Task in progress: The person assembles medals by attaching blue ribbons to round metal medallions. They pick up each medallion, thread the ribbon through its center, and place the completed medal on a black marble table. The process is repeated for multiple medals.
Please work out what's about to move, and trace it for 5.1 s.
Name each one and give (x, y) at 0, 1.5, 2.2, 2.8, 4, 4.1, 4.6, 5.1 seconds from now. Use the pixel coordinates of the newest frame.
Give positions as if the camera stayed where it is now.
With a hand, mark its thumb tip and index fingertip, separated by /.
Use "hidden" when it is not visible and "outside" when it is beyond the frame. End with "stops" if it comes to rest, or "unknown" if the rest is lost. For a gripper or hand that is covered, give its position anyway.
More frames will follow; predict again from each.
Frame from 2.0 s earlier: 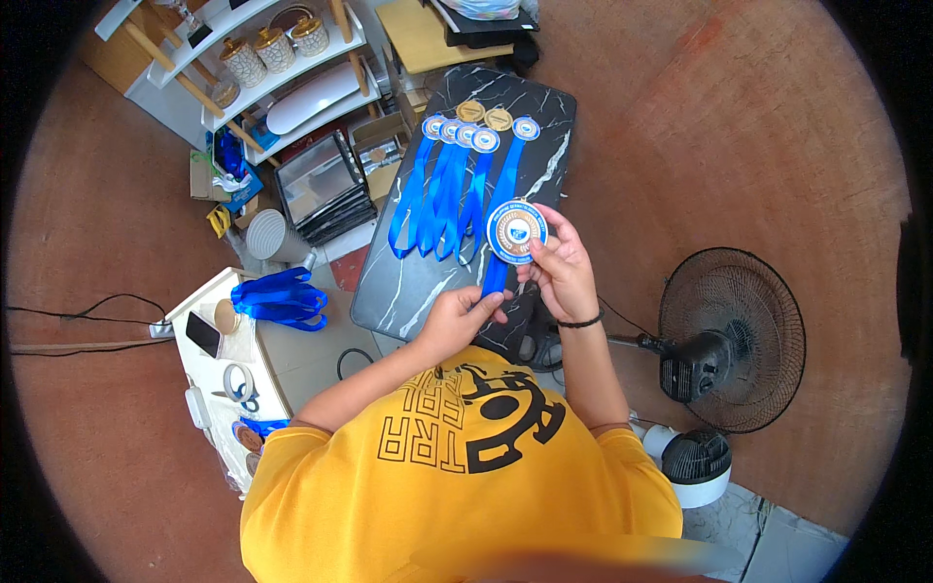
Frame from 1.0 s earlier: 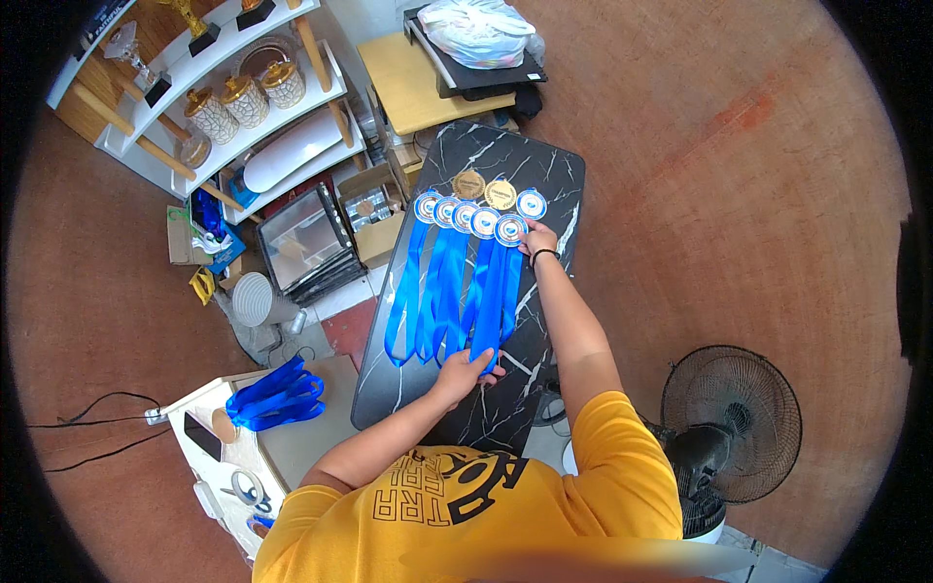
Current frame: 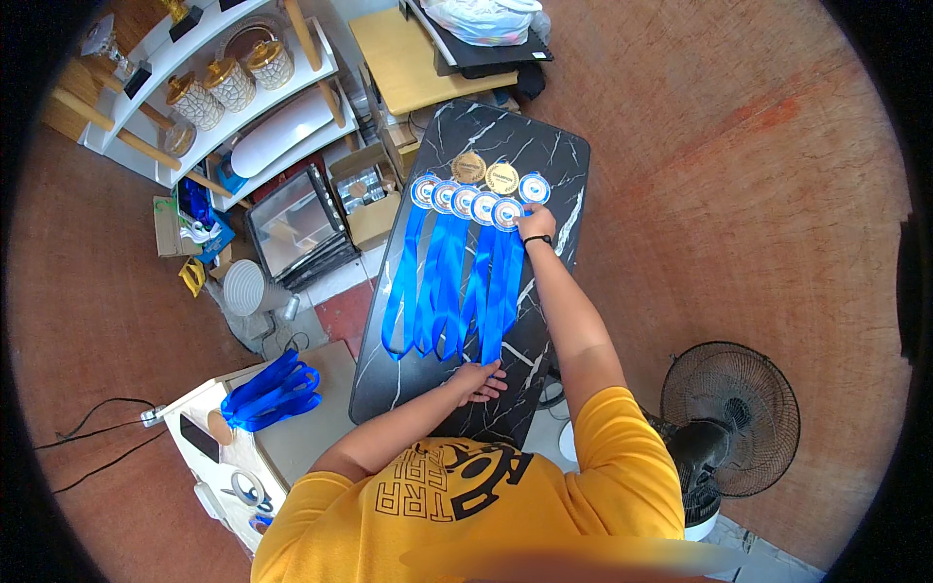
medal with blue ribbon: hidden (222, 424) (244, 450) (461, 434) (547, 233) (538, 227) (531, 224) (528, 222)
left hand: (500, 361)/(503, 377) (247, 430)/(213, 404) (239, 431)/(255, 417) (418, 415)/(416, 403) (531, 362)/(527, 371) (535, 363)/(533, 371) (529, 362)/(529, 373) (526, 365)/(522, 376)
right hand: (515, 219)/(525, 209) (522, 249)/(534, 228) (489, 325)/(494, 301) (469, 402)/(457, 383) (553, 242)/(553, 237) (546, 233)/(548, 226) (535, 229)/(543, 221) (527, 229)/(544, 220)

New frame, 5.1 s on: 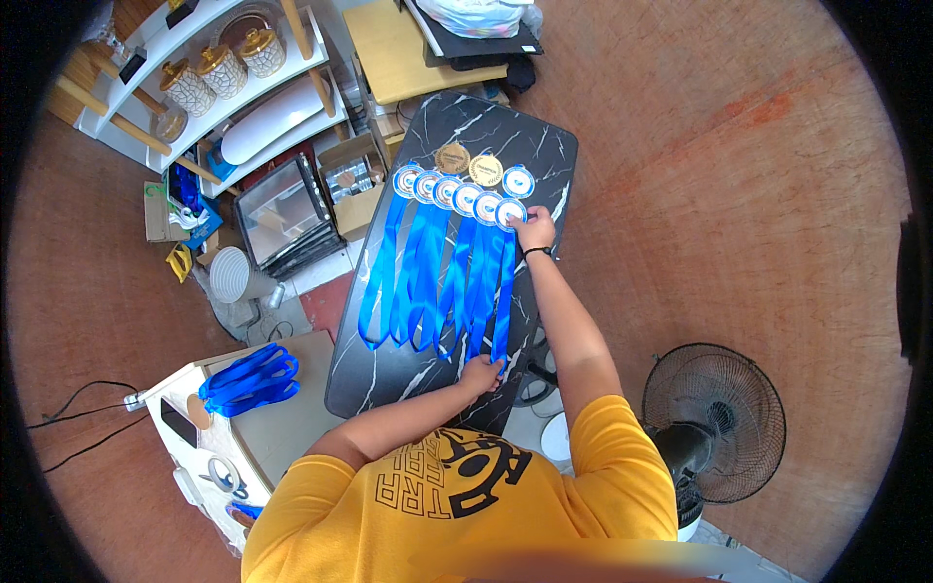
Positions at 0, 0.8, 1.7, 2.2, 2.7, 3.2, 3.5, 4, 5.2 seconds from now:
medal with blue ribbon: (510, 214) (510, 213) (451, 349) (422, 366) stops
medal with blue ribbon: (519, 182) (519, 182) (519, 182) (519, 182) (520, 187) (576, 226) (532, 320) (512, 314) (524, 186)
left hand: (505, 360)/(500, 371) (505, 363)/(500, 372) (426, 437)/(408, 431) (414, 347)/(397, 341) (432, 345)/(422, 330) (455, 344)/(441, 312) (517, 349)/(525, 304) (506, 324)/(501, 315) (503, 332)/(510, 342)
right hand: (511, 222)/(529, 214) (501, 226)/(524, 206) (467, 321)/(471, 318) (462, 297)/(468, 289) (509, 192)/(542, 185) (567, 229)/(579, 228) (527, 310)/(540, 307) (526, 328)/(529, 316) (530, 187)/(534, 182)

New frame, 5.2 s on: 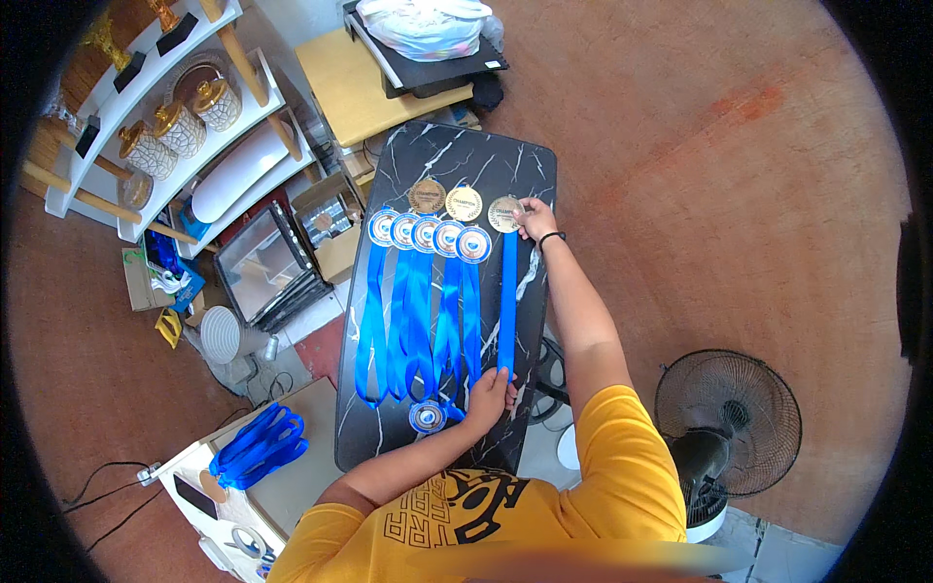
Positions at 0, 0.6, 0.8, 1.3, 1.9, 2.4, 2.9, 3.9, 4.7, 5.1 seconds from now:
left hand: (505, 370)/(513, 378) (506, 365)/(512, 375) (505, 367)/(512, 378) (500, 371)/(506, 384) (504, 370)/(510, 382) (499, 368)/(508, 382) (493, 368)/(506, 382) (501, 397)/(506, 399) (480, 406)/(486, 406) (474, 417)/(482, 413)
right hand: (512, 211)/(516, 205) (508, 205)/(508, 196) (504, 206)/(504, 198) (503, 210)/(514, 208) (515, 207)/(518, 212) (516, 203)/(519, 213) (516, 204)/(519, 211) (465, 264)/(472, 243) (497, 290)/(506, 273) (452, 279)/(455, 250)

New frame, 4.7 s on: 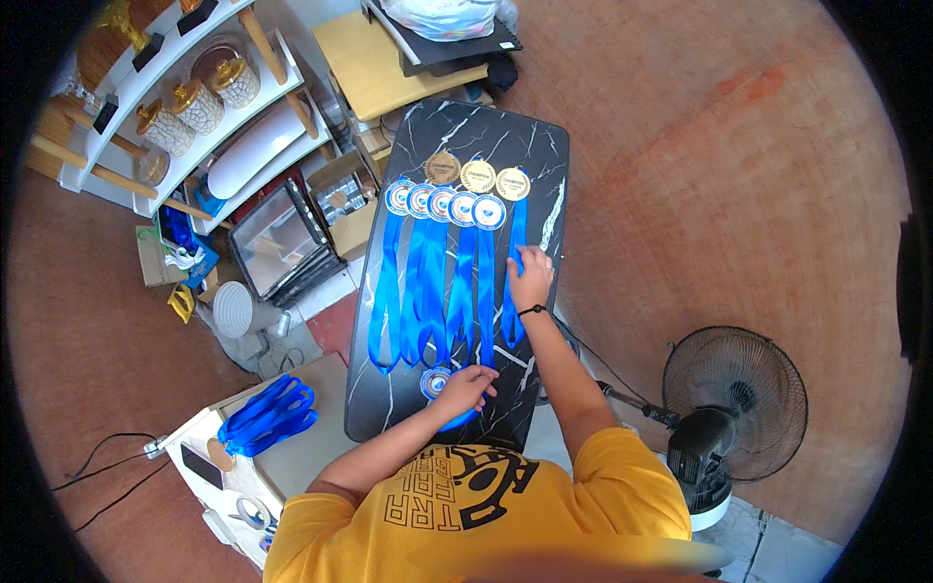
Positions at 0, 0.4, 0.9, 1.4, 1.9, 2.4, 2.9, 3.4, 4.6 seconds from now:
medal with blue ribbon: (436, 383) (436, 383) (436, 383) (436, 383) (436, 383) (437, 383) (470, 398) (504, 253) (512, 215)
left hand: (491, 375)/(496, 376) (485, 385)/(492, 382) (478, 382)/(486, 378) (470, 366)/(476, 359) (409, 394)/(406, 380) (430, 380)/(419, 374) (479, 416)/(479, 370) (522, 303)/(491, 274) (499, 350)/(499, 352)
right hand: (509, 261)/(518, 245) (466, 249)/(470, 222) (459, 249)/(462, 223) (434, 239)/(439, 212) (466, 360)/(463, 347) (444, 386)/(446, 365) (483, 377)/(486, 370) (516, 249)/(518, 246) (521, 213)/(527, 213)

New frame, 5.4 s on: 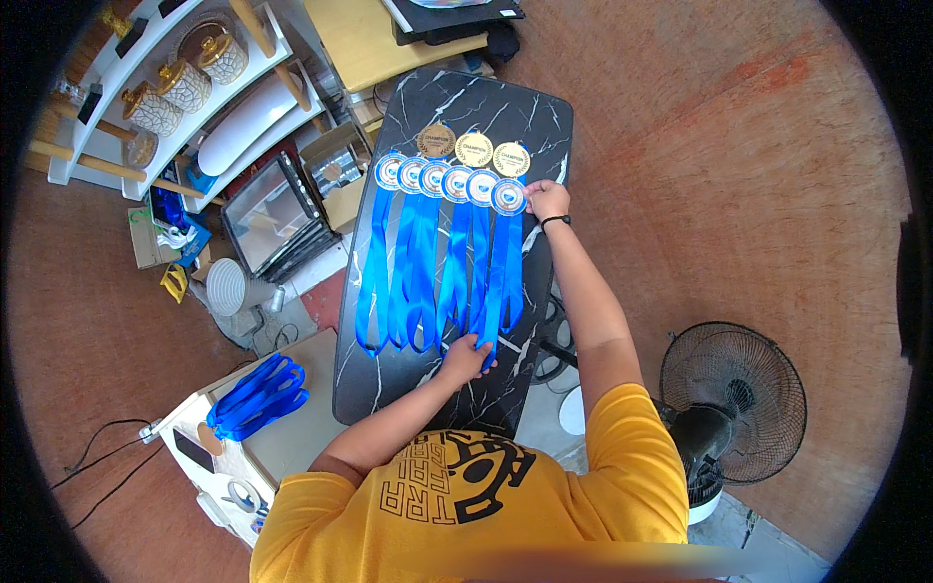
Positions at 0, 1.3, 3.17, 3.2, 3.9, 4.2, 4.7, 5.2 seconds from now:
medal with blue ribbon: hidden hidden (201, 465) (209, 480) (523, 503) (534, 516) (548, 524) (545, 454)
left hand: (493, 344)/(492, 350) (487, 351)/(484, 372) (188, 432)/(203, 428) (193, 439)/(213, 432) (438, 437)/(442, 420) (499, 458)/(531, 428) (505, 483)/(538, 441) (513, 416)/(515, 410)
right hand: (524, 192)/(525, 192) (532, 201)/(535, 198) (526, 364)/(529, 357) (519, 369)/(521, 362) (538, 446)/(530, 421) (547, 457)/(536, 429) (553, 459)/(538, 446) (563, 437)/(576, 404)

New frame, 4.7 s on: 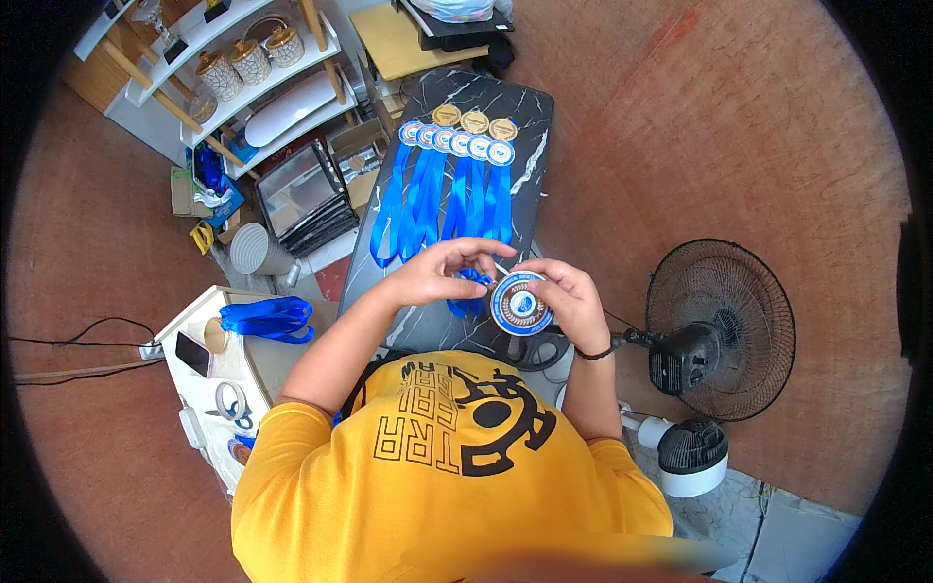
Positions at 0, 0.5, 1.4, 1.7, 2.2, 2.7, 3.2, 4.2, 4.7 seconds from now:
medal with blue ribbon: (522, 303) (515, 248) (525, 161) stops
left hand: (485, 300)/(512, 261) (495, 272)/(498, 270) (508, 283)/(508, 293) (507, 281)/(507, 289) (509, 292)/(508, 303) (507, 292)/(508, 305) (503, 289)/(506, 309) (345, 265)/(354, 265) (230, 339)/(204, 325)
right hand: (528, 284)/(514, 274) (534, 259)/(543, 237) (534, 173)/(538, 166) (530, 172)/(534, 164) (535, 173)/(537, 166) (535, 173)/(537, 169) (504, 162)/(514, 149) (498, 238)/(499, 231) (522, 228)/(524, 221)

